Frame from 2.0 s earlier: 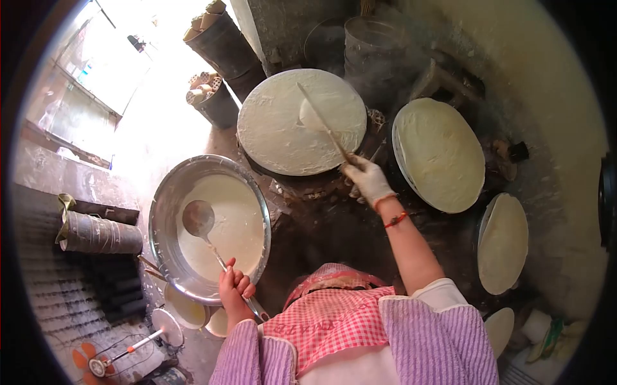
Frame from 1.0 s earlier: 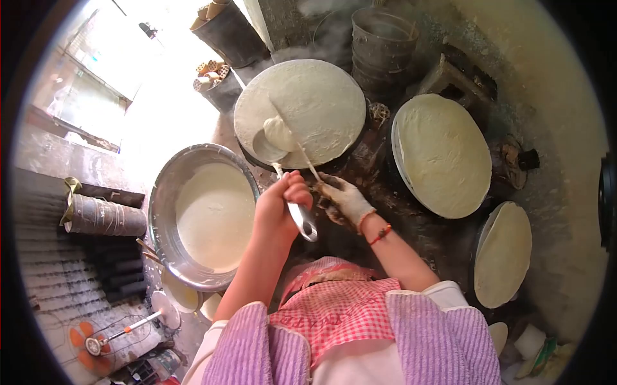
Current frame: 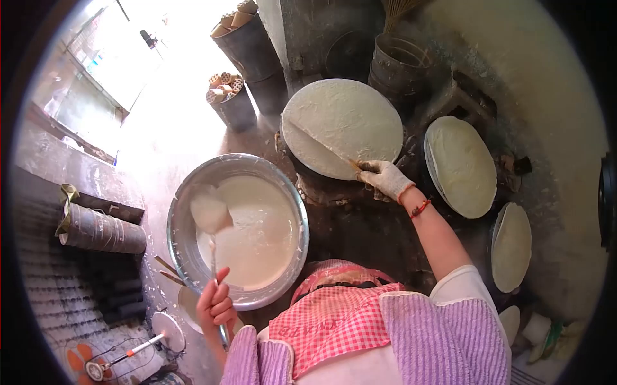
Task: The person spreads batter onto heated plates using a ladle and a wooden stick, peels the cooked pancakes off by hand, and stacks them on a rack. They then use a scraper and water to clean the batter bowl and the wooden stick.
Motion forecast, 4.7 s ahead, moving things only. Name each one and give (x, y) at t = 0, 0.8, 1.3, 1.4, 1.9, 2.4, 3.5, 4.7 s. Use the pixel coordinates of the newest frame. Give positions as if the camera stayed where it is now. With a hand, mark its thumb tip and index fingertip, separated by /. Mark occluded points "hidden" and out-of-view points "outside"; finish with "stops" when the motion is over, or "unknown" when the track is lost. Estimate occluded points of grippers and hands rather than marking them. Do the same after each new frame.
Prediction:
metal ladle: (212, 241) (333, 194) (381, 162) (369, 169) (415, 174) (502, 155) (482, 149) (483, 171)
flat wooden spreading stick: (325, 146) (478, 168) (416, 125) (425, 119) (481, 109) (505, 197) (485, 183) (492, 238)
large round pancake: (462, 167) (462, 167) (460, 166) (463, 165) (477, 161) (468, 173) stops
left hand: (211, 284)/(227, 271) (307, 229)/(330, 222) (358, 186)/(377, 184) (347, 194)/(366, 193) (397, 200)/(415, 197) (491, 157)/(502, 167) (481, 148)/(484, 154) (469, 169)/(474, 182)
right hand: (360, 176)/(358, 168) (460, 212)/(462, 212) (430, 166)/(435, 155) (438, 163)/(440, 151) (474, 162)/(470, 150) (500, 230)/(497, 224) (488, 211)/(487, 202) (486, 260)/(487, 256)

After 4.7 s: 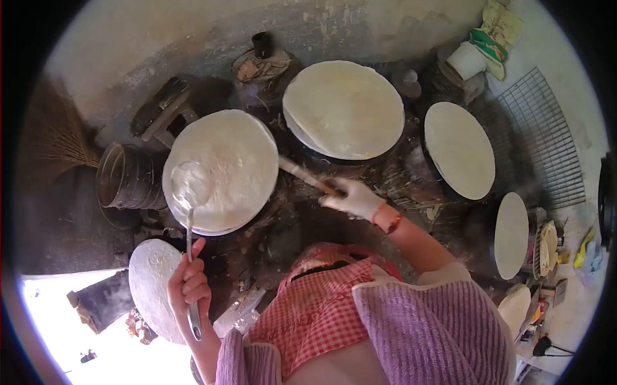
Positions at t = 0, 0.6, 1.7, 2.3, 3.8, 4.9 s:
metal ladle: (190, 219) (237, 196) (367, 185) (519, 236) (367, 83) (385, 76)
flat wooden spreading stick: (301, 174) (270, 107) (590, 200) (513, 355) (403, 125) (359, 97)
large round pancake: (344, 110) (346, 105) (545, 183) (523, 319) (532, 263) (532, 263)
left hand: (182, 257)/(201, 241) (230, 239)/(249, 221) (342, 215)/(361, 212) (518, 244)/(514, 249) (372, 95)/(370, 97) (357, 213)/(411, 152)
right hand: (325, 200)/(325, 182) (312, 132)/(314, 112) (578, 199)/(577, 199) (511, 340)/(507, 342) (408, 167)/(409, 162) (369, 112)/(370, 112)

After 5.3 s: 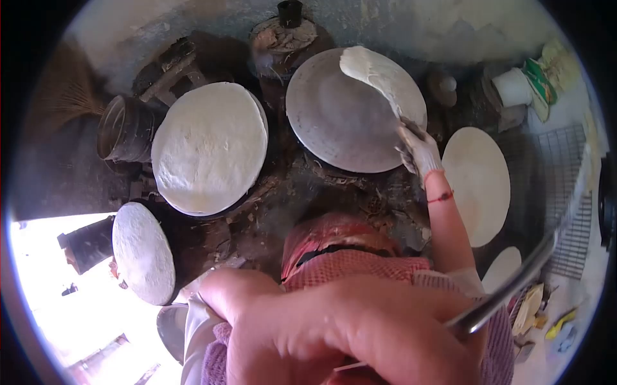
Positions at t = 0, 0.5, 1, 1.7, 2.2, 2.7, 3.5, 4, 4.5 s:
metal ladle: (550, 241) (523, 181) (210, 148) (173, 191) (191, 155) (222, 129) (331, 181) (190, 211) (169, 236)
flat wooden spreading stick: (398, 111) (395, 98) (366, 98) (400, 96) (362, 81) (335, 107) (382, 189) (291, 131) (386, 158)
left hand: outside outside/(513, 364) (207, 180)/(214, 188) (208, 225)/(210, 221) (221, 199)/(219, 199) (239, 181)/(224, 160) (310, 238)/(309, 210) (214, 257)/(223, 244) (196, 269)/(203, 259)
right hand: (401, 126)/(400, 122) (400, 111)/(396, 116) (379, 145)/(375, 139) (410, 123)/(408, 114) (395, 109)/(390, 97) (388, 139)/(380, 125) (406, 242)/(408, 224) (300, 171)/(290, 175) (402, 203)/(394, 210)

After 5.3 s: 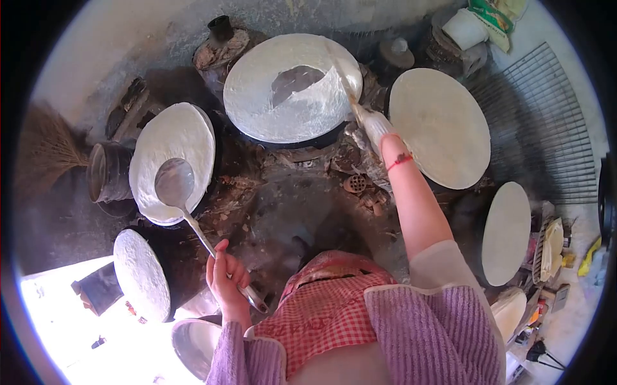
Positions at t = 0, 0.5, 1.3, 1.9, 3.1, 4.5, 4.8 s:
metal ladle: (191, 221) (156, 245) (198, 190) (249, 148) (144, 304) (156, 330) (160, 342)
flat wooden spreading stick: (347, 89) (319, 103) (297, 115) (305, 118) (309, 133) (165, 71) (124, 94)
large round pancake: (172, 157) (172, 157) (172, 157) (172, 157) (172, 157) (158, 170) (139, 220)
left hand: (216, 253)/(224, 243) (183, 270)/(188, 261) (222, 219)/(230, 211) (263, 152)/(270, 155) (158, 319)/(161, 309) (176, 353)/(169, 337) (183, 361)/(181, 350)
right hand: (353, 107)/(351, 122) (336, 126)/(339, 117) (343, 152)/(340, 140) (321, 143)/(319, 134) (327, 159)/(326, 142) (171, 121)/(185, 107) (163, 173)/(172, 146)

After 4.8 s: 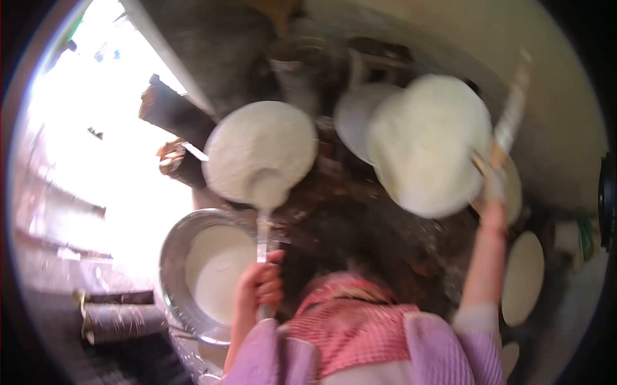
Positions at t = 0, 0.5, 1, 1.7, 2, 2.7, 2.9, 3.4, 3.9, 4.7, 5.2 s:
metal ladle: (264, 219) (386, 312) outside outside outside (212, 300) (215, 293) (216, 309) (96, 342) (413, 91) (432, 125)
flat wooden spreading stick: (511, 111) outside hidden outside outside (233, 309) (239, 299) (247, 299) (127, 303) (468, 164) (449, 158)
large round pancake: (431, 146) outside hidden outside outside hidden hidden hidden hidden hidden hidden
left hand: (263, 261)/(280, 251) (372, 329)/(380, 331) outside outside outside (220, 319)/(225, 322) (222, 309)/(226, 315) (225, 317)/(233, 318) (126, 367)/(131, 348) (382, 109)/(408, 112) (438, 137)/(436, 142)
right hand: (475, 157)/(476, 149) outside unknown

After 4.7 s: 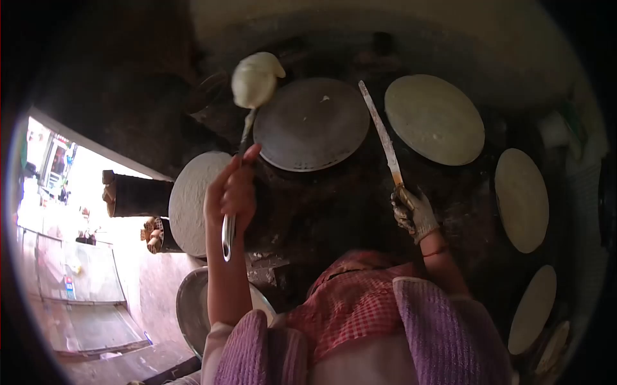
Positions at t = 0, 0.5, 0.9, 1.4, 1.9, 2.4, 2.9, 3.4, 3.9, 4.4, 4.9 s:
metal ladle: (249, 121) (333, 111) (250, 121) (198, 189) (176, 206) (173, 239) (191, 253) (181, 240) (180, 219) (216, 181) (226, 187)
flat wooden spreading stick: (382, 135) (369, 132) (325, 104) (299, 106) (319, 119) (340, 97) (322, 114) (289, 113) (287, 125) (306, 133) (328, 123)
left hand: (230, 159)/(252, 146) (342, 121)/(346, 125) (268, 138)/(273, 135) (215, 213)/(219, 205) (199, 224)/(203, 215) (204, 247)/(206, 238) (221, 260)/(224, 252) (210, 254)/(215, 244) (204, 230)/(209, 223) (232, 209)/(228, 205) (248, 222)/(237, 215)
right hand: (399, 192)/(394, 198) (386, 178)/(386, 171) (337, 137)/(341, 131) (315, 136)/(321, 130) (335, 138)/(339, 133) (359, 121)/(359, 120) (338, 119)/(336, 118) (326, 123)/(321, 121) (334, 123)/(326, 120) (351, 123)/(344, 120) (359, 123)/(351, 118)

